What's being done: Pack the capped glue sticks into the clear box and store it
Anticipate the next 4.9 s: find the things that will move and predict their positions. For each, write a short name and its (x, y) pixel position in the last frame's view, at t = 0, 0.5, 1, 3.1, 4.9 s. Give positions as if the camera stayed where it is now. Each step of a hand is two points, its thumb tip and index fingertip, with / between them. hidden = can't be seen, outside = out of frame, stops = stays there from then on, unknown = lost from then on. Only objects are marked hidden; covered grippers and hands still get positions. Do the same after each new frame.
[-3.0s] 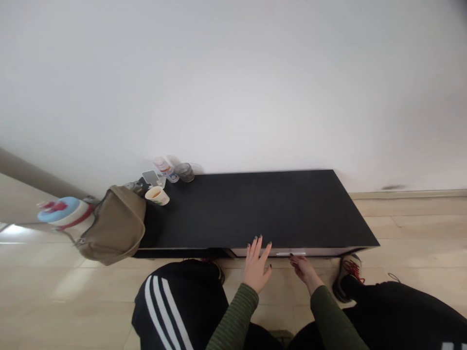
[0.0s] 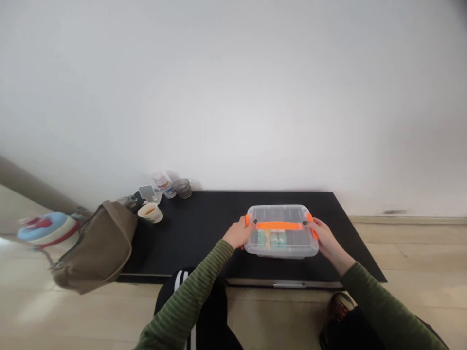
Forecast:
clear plastic box with orange latches: (281, 236) (280, 235) (279, 240) (251, 213) (246, 211)
clear lid with orange handle: (281, 228) (281, 230) (278, 235) (327, 204) (320, 219)
green glue stick: (282, 240) (281, 241) (283, 246) (265, 212) (250, 205)
green glue stick: (274, 240) (271, 241) (271, 245) (259, 213) (249, 210)
green glue stick: (261, 239) (257, 239) (256, 242) (240, 220) (232, 221)
yellow glue stick: (268, 239) (264, 240) (263, 244) (253, 217) (237, 220)
yellow glue cap: hidden hidden hidden (252, 212) (236, 217)
white glue cap: hidden hidden hidden (240, 212) (229, 217)
white glue cap: hidden hidden hidden (256, 206) (242, 209)
white glue cap: hidden hidden hidden (262, 205) (244, 203)
left hand: (257, 220)/(249, 222) (251, 219)/(251, 222) (250, 218)/(250, 224) (222, 210)/(226, 221) (254, 226)/(245, 234)
right hand: (306, 225)/(307, 224) (307, 226)/(301, 224) (296, 220)/(295, 213) (337, 214)/(338, 202) (252, 218)/(253, 208)

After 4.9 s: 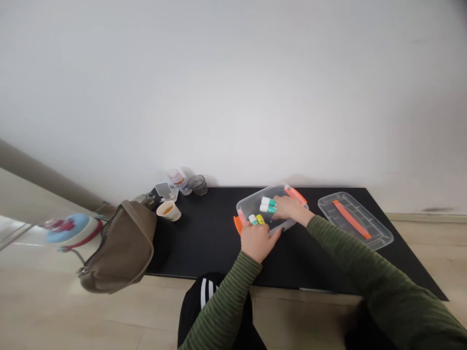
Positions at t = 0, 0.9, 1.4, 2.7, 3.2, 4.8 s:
green glue stick: (272, 203) (312, 247) (307, 249) (317, 226) (318, 222) (330, 222)
green glue stick: (271, 209) (314, 258) (308, 260) (317, 236) (316, 233) (331, 233)
white glue cap: (263, 207) (303, 252) hidden (302, 239) hidden (313, 223)
white glue cap: (265, 200) (310, 242) (300, 242) (311, 239) (323, 232) (323, 232)
left hand: (282, 229)/(270, 237) (306, 249)/(302, 234) (300, 244)/(296, 244) (304, 245)/(303, 229) (307, 243)/(316, 235) (248, 221)/(254, 201)
right hand: (275, 218)/(275, 206) (311, 260)/(307, 246) (307, 257)/(307, 246) (321, 237)/(323, 228) (318, 247)/(308, 236) unknown

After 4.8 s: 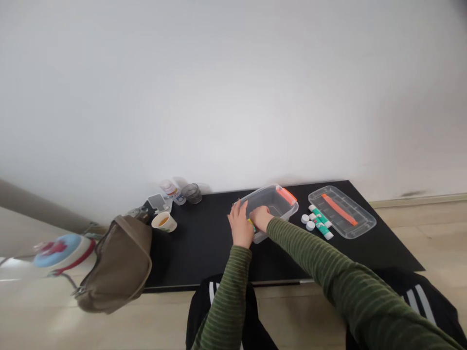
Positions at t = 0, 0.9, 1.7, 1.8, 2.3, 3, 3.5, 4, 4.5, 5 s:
clear plastic box with orange latches: (266, 209) (254, 213) stops
green glue stick: hidden (298, 248) (305, 254) (305, 250) (315, 240) (311, 238) (313, 239) (312, 239) stops
yellow glue stick: hidden (294, 237) (300, 241) (301, 240) (316, 232) (312, 232) (316, 233) (320, 234) (324, 236) (313, 233)
yellow glue cap: hidden (290, 234) (296, 237) (296, 237) (298, 238) (301, 240) (298, 234) (304, 231) (314, 219) (314, 219)
white glue cap: hidden hidden hidden hidden hidden (298, 228) (297, 226) (301, 224) (313, 218) (313, 218)
left hand: (244, 222)/(247, 202) (293, 237)/(292, 234) (299, 241)/(298, 243) (295, 236)/(295, 241) (306, 250)/(304, 242) (297, 244)/(299, 236) (291, 241)/(298, 231) (294, 242)/(300, 231) (274, 224)/(278, 214) (266, 224)/(273, 214)

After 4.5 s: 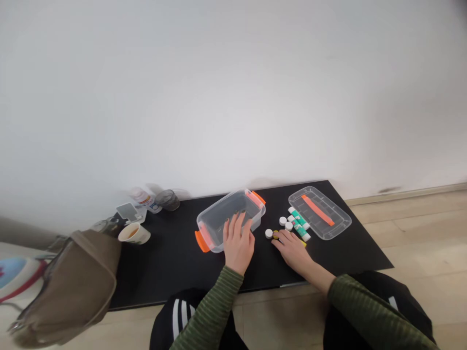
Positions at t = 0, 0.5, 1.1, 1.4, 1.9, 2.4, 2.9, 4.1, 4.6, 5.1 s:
green glue stick: (287, 244) (286, 244) (281, 237) (278, 233) stops
yellow glue stick: (301, 240) (290, 238) (295, 239) stops
left hand: (248, 232)/(252, 222) (241, 232)/(248, 221) (252, 235)/(257, 226) (267, 250)/(271, 247) (268, 244)/(274, 236) (245, 230)/(248, 221) (270, 252)/(269, 256) (274, 302)/outside unknown
right hand: (279, 245)/(272, 243) (298, 261)/(286, 254) (286, 249)/(277, 248) (285, 244)/(275, 241) (290, 248)/(276, 245) (283, 253)/(273, 251) (282, 262)/(275, 262) (287, 348)/outside unknown

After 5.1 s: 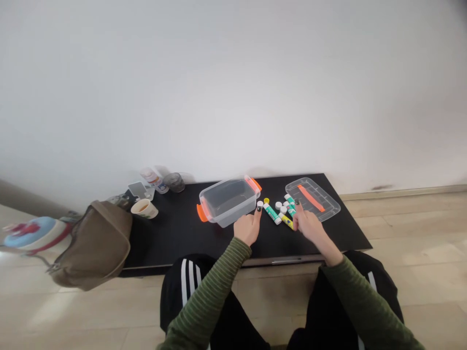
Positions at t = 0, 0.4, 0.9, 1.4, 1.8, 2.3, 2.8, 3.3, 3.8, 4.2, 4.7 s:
green glue stick: (272, 214) (272, 214) (268, 211) (274, 215) (268, 222) (268, 218) (268, 216) (268, 212) (268, 211) (269, 213) (267, 205)
white glue cap: (260, 204) (260, 206) (259, 209) (259, 211) (258, 211) (260, 213) (263, 216) (262, 215) stops
left hand: (259, 208)/(259, 227) (259, 215)/(264, 204) (256, 220)/(261, 214) (256, 208)/(260, 210) (256, 209)/(259, 210) (259, 208)/(261, 208) (262, 211)/(262, 208) (263, 212)/(263, 207) (267, 217)/(264, 208) (265, 219)/(266, 207) (270, 206)/(275, 197)
right hand: (297, 204)/(296, 230) (279, 213)/(280, 215) (270, 218)/(273, 217) (277, 222)/(280, 222) (272, 232)/(271, 229) (272, 229)/(272, 225) (273, 230)/(271, 224) (273, 226)/(270, 222) (271, 226)/(269, 226) (270, 227)/(273, 228) (271, 228)/(275, 224)

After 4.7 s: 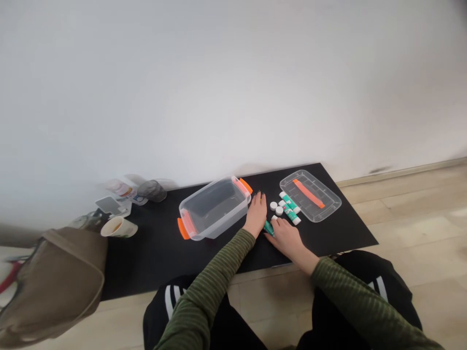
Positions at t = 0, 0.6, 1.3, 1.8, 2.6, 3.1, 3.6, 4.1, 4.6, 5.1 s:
yellow glue stick: (277, 221) (279, 219) (275, 226) (259, 232) (262, 231) (261, 232) (263, 234) (270, 224) (277, 228) (277, 228)
yellow glue cap: (259, 210) (259, 221) (254, 222) (252, 221) (254, 222) (256, 224) (258, 224) (267, 217) (264, 215) hidden
left hand: (264, 208)/(269, 197) (261, 225)/(264, 221) (254, 222)/(254, 219) (251, 219)/(248, 221) (256, 222)/(250, 220) (261, 225)/(260, 220) (262, 226)/(261, 221) (262, 225)/(261, 220) (266, 230)/(270, 223) (281, 214)/(283, 211)
right hand: (267, 234)/(272, 228) (266, 227)/(270, 225) (280, 225)/(281, 226) (267, 234)/(265, 228) (267, 233)/(266, 228) (267, 233)/(264, 227) (266, 234)/(263, 233) (272, 224)/(276, 225) (290, 217)/(287, 216) (291, 217)/(290, 217)

